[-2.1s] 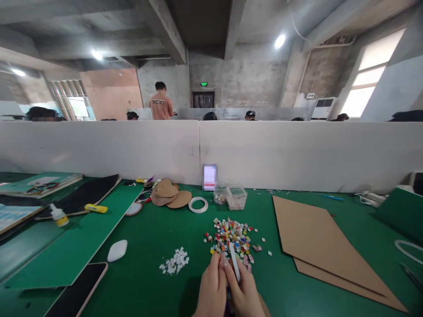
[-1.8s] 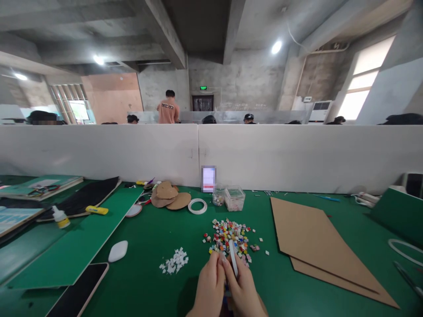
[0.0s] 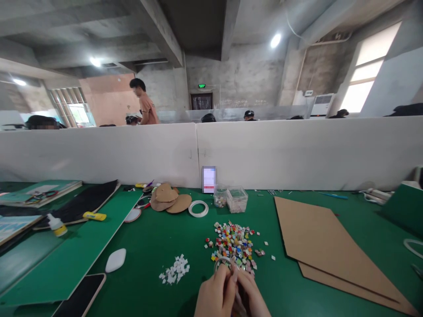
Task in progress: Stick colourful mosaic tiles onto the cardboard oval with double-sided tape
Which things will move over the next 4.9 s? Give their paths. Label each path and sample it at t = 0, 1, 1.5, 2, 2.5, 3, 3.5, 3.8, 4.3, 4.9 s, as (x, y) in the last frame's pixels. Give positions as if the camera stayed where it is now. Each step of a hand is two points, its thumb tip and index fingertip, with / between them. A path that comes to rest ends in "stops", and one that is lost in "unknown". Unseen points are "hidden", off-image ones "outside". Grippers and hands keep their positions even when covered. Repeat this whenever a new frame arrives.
white double-sided tape roll: (228, 266) (239, 267) (239, 267) (240, 265) (239, 263) (239, 264) stops

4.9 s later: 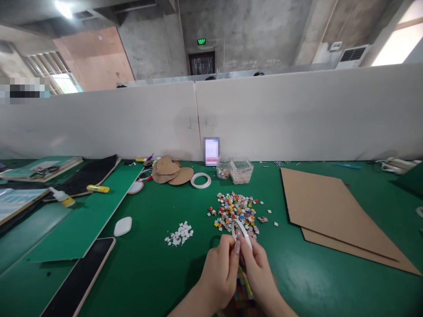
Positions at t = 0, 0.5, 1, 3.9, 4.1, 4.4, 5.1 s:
white double-sided tape roll: (243, 234) (243, 235) (242, 233) hidden (263, 230) (235, 233) (241, 231)
left hand: (235, 248)/(237, 255) (233, 246)/(236, 254) (235, 246)/(238, 253) (229, 231)/(225, 244) (226, 227)/(222, 242) (226, 232)/(230, 237) (231, 235)/(237, 243)

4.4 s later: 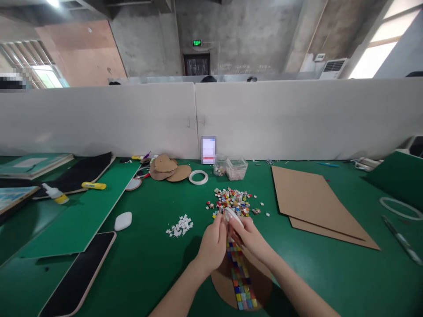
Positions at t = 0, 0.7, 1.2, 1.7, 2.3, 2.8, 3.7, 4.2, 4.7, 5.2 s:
left hand: (225, 220)/(228, 225) (230, 223)/(235, 230) (230, 223)/(233, 232) (231, 224)/(232, 235) (231, 226)/(233, 236) (231, 226)/(234, 236) (228, 227)/(231, 237) stops
right hand: (230, 214)/(233, 234) (232, 222)/(227, 227) (233, 221)/(226, 226) (235, 221)/(230, 229) (235, 222)/(229, 230) (235, 222)/(229, 230) (233, 225)/(226, 232) (234, 224)/(228, 231) (234, 223)/(230, 234) (232, 227)/(226, 235)

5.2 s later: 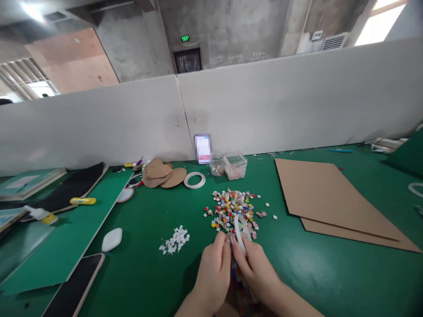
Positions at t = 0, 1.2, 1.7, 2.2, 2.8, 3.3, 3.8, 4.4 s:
left hand: (227, 239)/(230, 255) (227, 241)/(227, 256) (230, 239)/(228, 256) (221, 229)/(220, 248) (230, 236)/(228, 250) (229, 239)/(229, 255) (229, 239)/(229, 255) (228, 244)/(228, 258)
right hand: (232, 242)/(227, 250) (232, 238)/(225, 243) (234, 241)/(225, 240) (235, 238)/(228, 248) (236, 235)/(231, 246) (234, 236)/(227, 242) (236, 235)/(231, 246) (233, 240)/(228, 247)

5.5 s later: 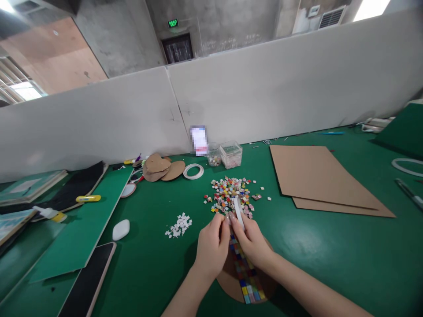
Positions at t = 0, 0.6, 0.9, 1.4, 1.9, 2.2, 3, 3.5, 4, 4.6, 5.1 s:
left hand: (226, 222)/(227, 233) (226, 224)/(228, 233) (225, 224)/(226, 234) (224, 218)/(223, 235) (221, 215)/(224, 232) (226, 218)/(226, 229) (213, 208)/(217, 217) (210, 206)/(212, 219) (185, 202)/(183, 219) (182, 207)/(178, 218) (181, 207)/(174, 222)

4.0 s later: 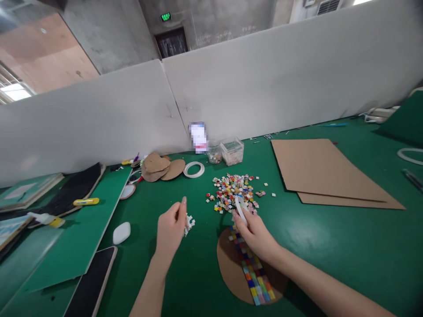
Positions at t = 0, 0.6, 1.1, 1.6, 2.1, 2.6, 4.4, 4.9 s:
left hand: (187, 203)/(185, 220) (184, 208)/(180, 219) (183, 208)/(176, 224) (183, 214)/(172, 231) (184, 217)/(178, 226) (186, 217)/(176, 229) (182, 225)/(178, 221) (183, 223)/(181, 223)

